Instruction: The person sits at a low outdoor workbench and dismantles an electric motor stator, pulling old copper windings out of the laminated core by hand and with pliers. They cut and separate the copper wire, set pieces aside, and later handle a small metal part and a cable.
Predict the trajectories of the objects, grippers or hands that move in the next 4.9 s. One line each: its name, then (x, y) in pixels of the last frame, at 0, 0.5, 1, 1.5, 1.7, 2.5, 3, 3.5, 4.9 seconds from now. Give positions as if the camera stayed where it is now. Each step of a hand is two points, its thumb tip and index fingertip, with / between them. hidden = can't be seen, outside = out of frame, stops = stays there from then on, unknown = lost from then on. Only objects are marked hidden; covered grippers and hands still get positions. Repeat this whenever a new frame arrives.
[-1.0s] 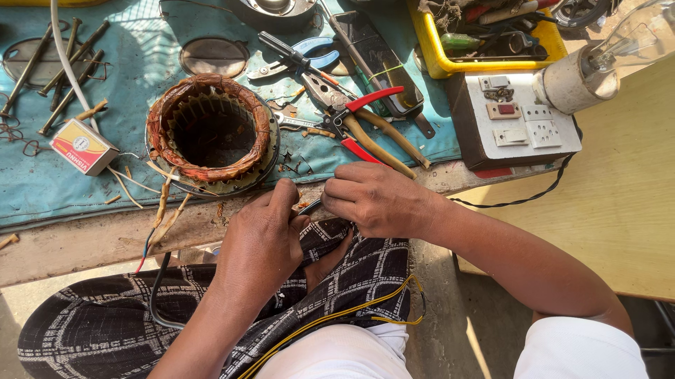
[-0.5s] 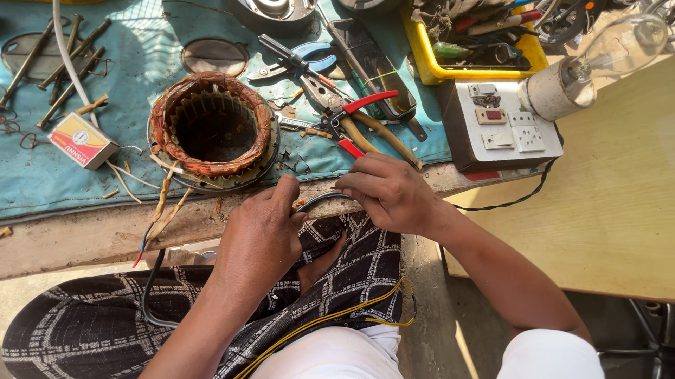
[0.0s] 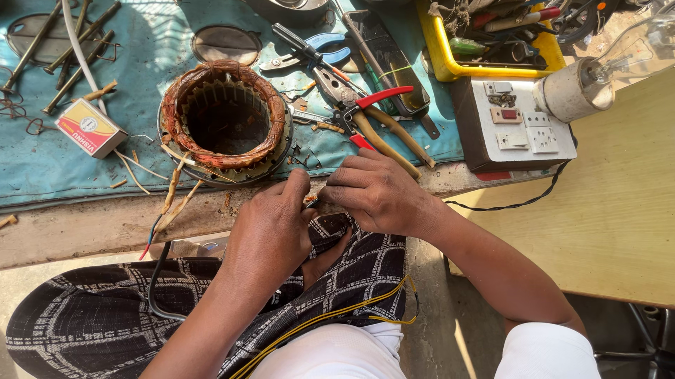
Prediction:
black sheathed cable: (312, 205) (310, 206) (307, 206) (313, 203) (317, 199) (317, 205) (325, 224) (328, 235) (328, 247)
left hand: (307, 215)/(299, 195) (308, 217)/(297, 197) (302, 216)/(293, 198) (306, 214)/(293, 197) (307, 214)/(295, 196) (307, 232)/(305, 215) (327, 234)/(321, 224) (321, 233)/(313, 251) (317, 226)/(319, 224)
right hand: (339, 207)/(323, 196) (341, 206)/(325, 198) (339, 221)/(329, 211) (353, 217)/(341, 204) (370, 212)/(351, 193) (384, 140)/(375, 132) (330, 225)/(326, 220) (331, 241)/(324, 232) (328, 255)/(337, 239)

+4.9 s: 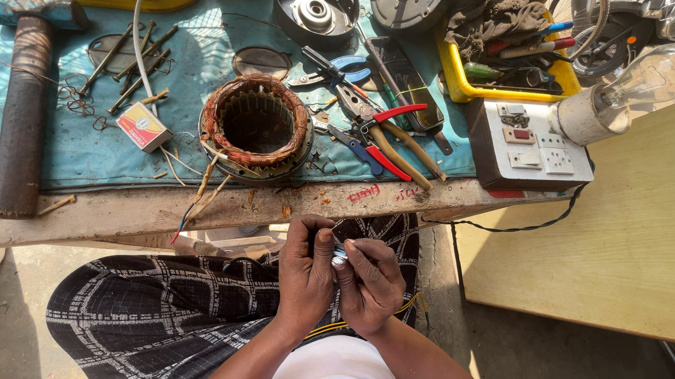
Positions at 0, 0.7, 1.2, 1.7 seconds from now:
black sheathed cable: (339, 253) (335, 250) (320, 235) (314, 226)
left hand: (329, 231)/(331, 231) (334, 232)/(329, 240) (291, 216)/(297, 219) (300, 225)/(301, 222)
right hand: (338, 260)/(347, 244) (349, 251)/(356, 243) (372, 233)/(369, 215) (349, 232)/(337, 226)

